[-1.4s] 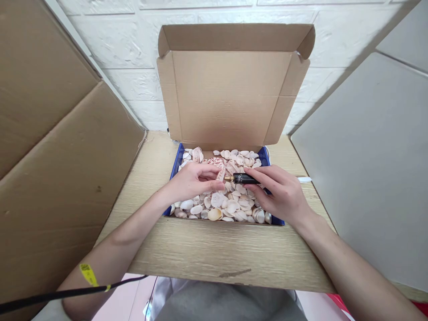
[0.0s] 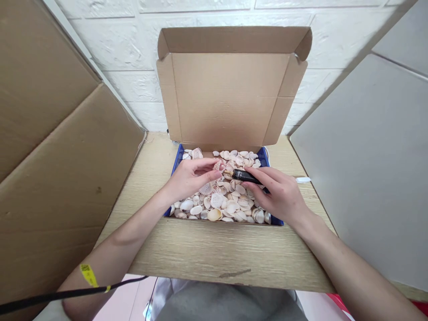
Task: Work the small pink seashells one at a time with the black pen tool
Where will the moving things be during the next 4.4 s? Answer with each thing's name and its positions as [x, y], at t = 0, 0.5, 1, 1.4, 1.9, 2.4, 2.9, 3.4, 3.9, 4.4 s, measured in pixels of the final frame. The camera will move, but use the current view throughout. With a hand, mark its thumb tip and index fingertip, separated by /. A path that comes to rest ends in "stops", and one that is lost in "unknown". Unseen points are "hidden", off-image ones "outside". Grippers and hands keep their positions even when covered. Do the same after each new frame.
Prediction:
pink patterned seashell: [219, 167] [219, 169] [219, 173] [218, 170] [219, 169] [219, 174] [218, 173] [218, 173] [218, 172] [222, 177]
left hand: [224, 174]/[225, 165] [223, 173]/[226, 167] [226, 180]/[222, 186] [225, 177]/[226, 170] [224, 175]/[226, 171] [226, 182]/[224, 184] [225, 181]/[224, 183] [224, 180]/[222, 183] [225, 183]/[224, 181] [226, 187]/[228, 179]

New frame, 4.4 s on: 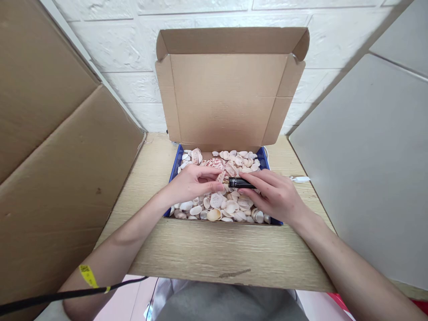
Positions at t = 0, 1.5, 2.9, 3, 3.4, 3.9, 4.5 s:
black pen tool: [243, 183] [250, 174] stops
pink patterned seashell: [221, 177] [218, 166] [217, 172] stops
left hand: [226, 187]/[228, 179] [222, 174]/[223, 161] [222, 180]/[225, 172] [222, 180]/[225, 175] [223, 183]/[227, 176] [223, 180]/[226, 175] [224, 185]/[227, 178]
right hand: [243, 189]/[239, 176] [246, 179]/[246, 167] [246, 182]/[244, 171] [248, 182]/[244, 170] [249, 179]/[243, 170] [246, 182]/[244, 169] [250, 179]/[245, 169]

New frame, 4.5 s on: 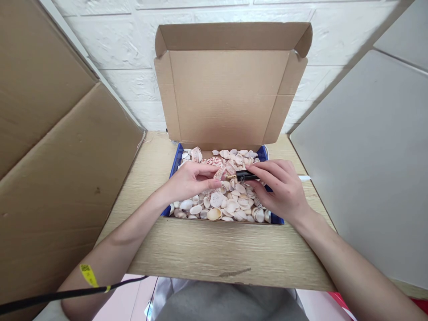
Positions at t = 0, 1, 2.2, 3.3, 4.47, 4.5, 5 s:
black pen tool: [251, 176] [248, 178] [244, 183] [244, 184] [243, 184] [244, 184] [251, 174]
left hand: [224, 184]/[228, 177] [226, 182]/[220, 186] [225, 192]/[229, 180] [227, 185]/[227, 186] [227, 185]/[227, 188] [227, 185]/[226, 187] [221, 163]/[217, 177]
right hand: [250, 178]/[245, 168] [246, 183]/[244, 173] [241, 188]/[241, 176] [241, 190]/[241, 178] [241, 190]/[240, 178] [241, 190]/[240, 178] [247, 180]/[248, 168]

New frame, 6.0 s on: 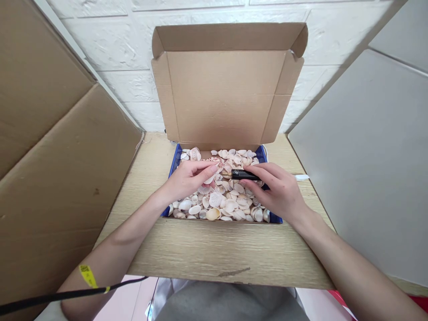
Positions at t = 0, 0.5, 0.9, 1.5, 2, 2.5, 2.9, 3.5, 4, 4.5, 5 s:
pink patterned seashell: [213, 175] [213, 178] [215, 179] [214, 177] [215, 177] [215, 177] [210, 163] [213, 165] hidden hidden hidden
left hand: [220, 168]/[220, 179] [220, 172]/[224, 179] [222, 176]/[230, 169] [220, 169]/[227, 164] [219, 171]/[227, 165] [220, 172]/[228, 167] [214, 159]/[216, 153] [213, 168]/[219, 159] [225, 192]/[224, 189] [227, 196]/[222, 197] [217, 169]/[216, 169]
right hand: [243, 181]/[243, 169] [243, 181]/[243, 169] [243, 183]/[241, 171] [243, 183]/[243, 170] [243, 182]/[243, 170] [244, 182]/[243, 170] [247, 178]/[248, 167] [248, 174]/[250, 164] stops

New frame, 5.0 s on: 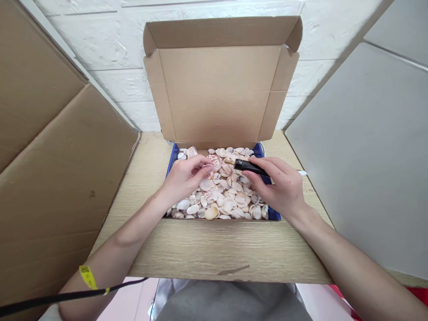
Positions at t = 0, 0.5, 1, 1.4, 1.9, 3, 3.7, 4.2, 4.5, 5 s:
left hand: [214, 168]/[214, 168] [214, 167]/[213, 165] [212, 166]/[219, 158] [216, 170]/[219, 161] [216, 170]/[216, 154] [210, 168]/[215, 158] [217, 169]/[219, 162] [220, 174]/[218, 168] [218, 174]/[219, 166] [218, 170]/[218, 163]

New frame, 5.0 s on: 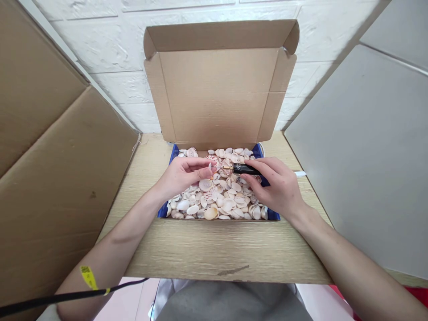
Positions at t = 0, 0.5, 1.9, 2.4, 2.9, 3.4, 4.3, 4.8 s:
left hand: [217, 171]/[218, 164] [216, 171]/[219, 166] [217, 171]/[219, 167] [216, 170]/[218, 166] [218, 174]/[220, 172] [217, 173]/[219, 168] [219, 178]/[221, 174] [218, 172]/[220, 167]

